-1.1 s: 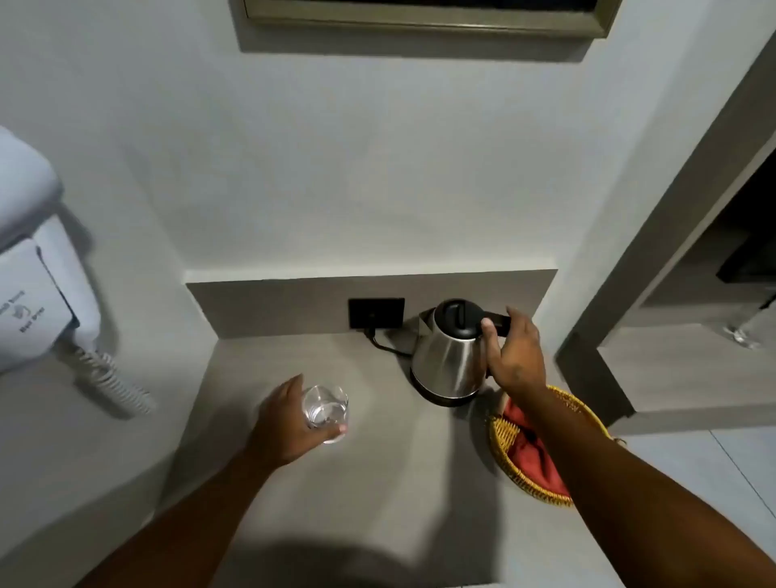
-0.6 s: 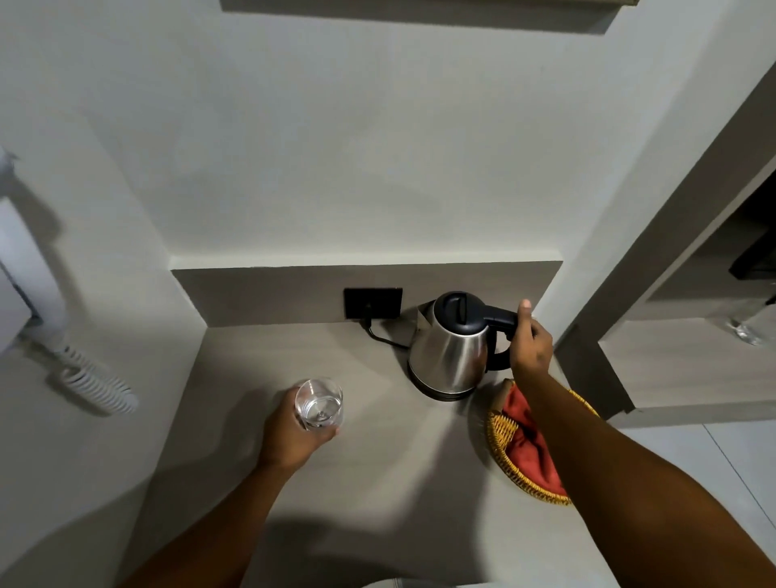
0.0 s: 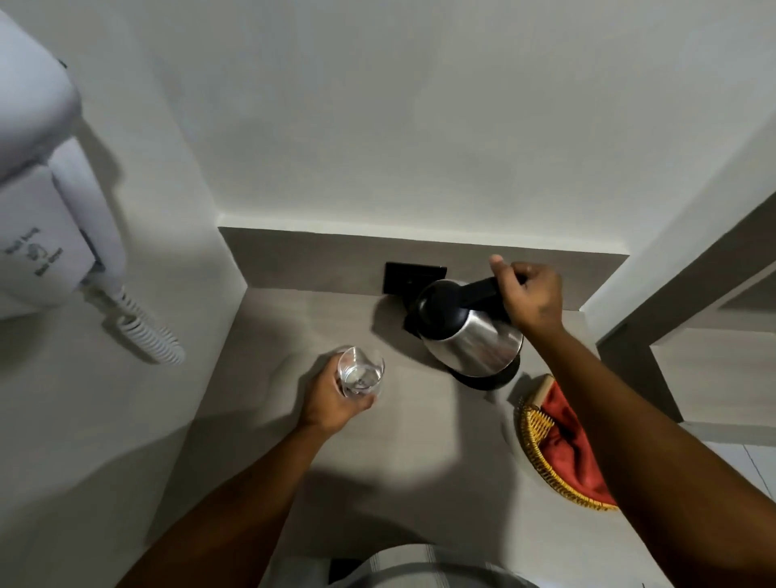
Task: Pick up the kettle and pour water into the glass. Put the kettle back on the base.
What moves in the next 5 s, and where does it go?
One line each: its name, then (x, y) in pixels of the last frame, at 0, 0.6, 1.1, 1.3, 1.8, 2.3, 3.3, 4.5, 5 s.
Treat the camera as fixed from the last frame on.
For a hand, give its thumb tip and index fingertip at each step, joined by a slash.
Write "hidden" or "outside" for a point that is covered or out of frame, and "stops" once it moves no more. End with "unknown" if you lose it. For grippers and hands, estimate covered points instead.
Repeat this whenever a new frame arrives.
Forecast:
steel electric kettle: (467, 330) (415, 333) (411, 321) (408, 317) (405, 315) (409, 317) (410, 328) (494, 335) (496, 334)
right hand: (495, 256)/(501, 292) (383, 283)/(416, 295) (354, 295)/(401, 297) (345, 299)/(394, 297) (339, 304)/(388, 299) (344, 303)/(391, 299) (383, 272)/(415, 291) (577, 306)/(558, 329) (565, 392)/(588, 381)

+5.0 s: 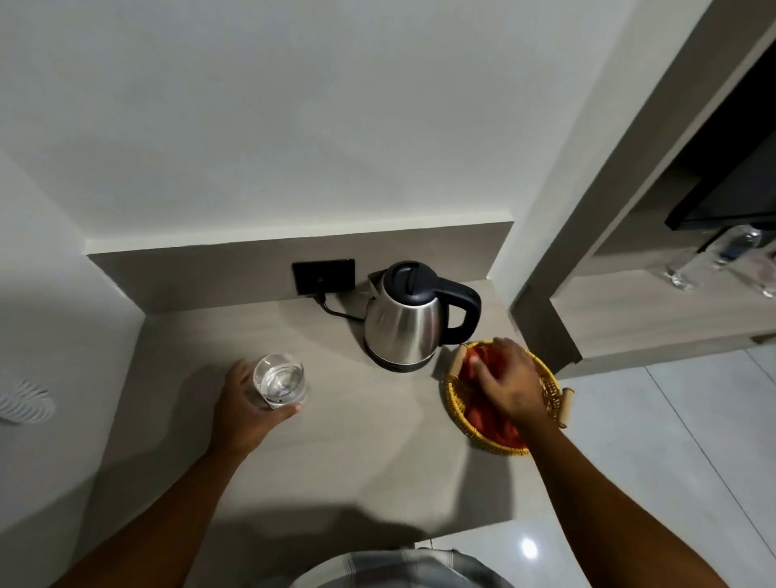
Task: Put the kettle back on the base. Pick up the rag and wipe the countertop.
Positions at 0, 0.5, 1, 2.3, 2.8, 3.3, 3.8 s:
clear drinking glass: (279, 381) (281, 380) (284, 373) (241, 358) (226, 365) (263, 383) (270, 382)
red rag: (487, 398) (499, 391) (401, 388) (329, 404) (266, 441) (325, 413) (483, 380)
left hand: (301, 415)/(257, 365) (306, 407)/(284, 371) (311, 390)/(277, 360) (273, 379)/(233, 343) (255, 387)/(219, 353) (288, 405)/(258, 365) (294, 408)/(266, 368)
right hand: (475, 356)/(495, 341) (484, 393)/(474, 364) (415, 397)/(408, 361) (326, 425)/(316, 395) (263, 467)/(239, 453) (341, 401)/(332, 379) (501, 376)/(498, 349)

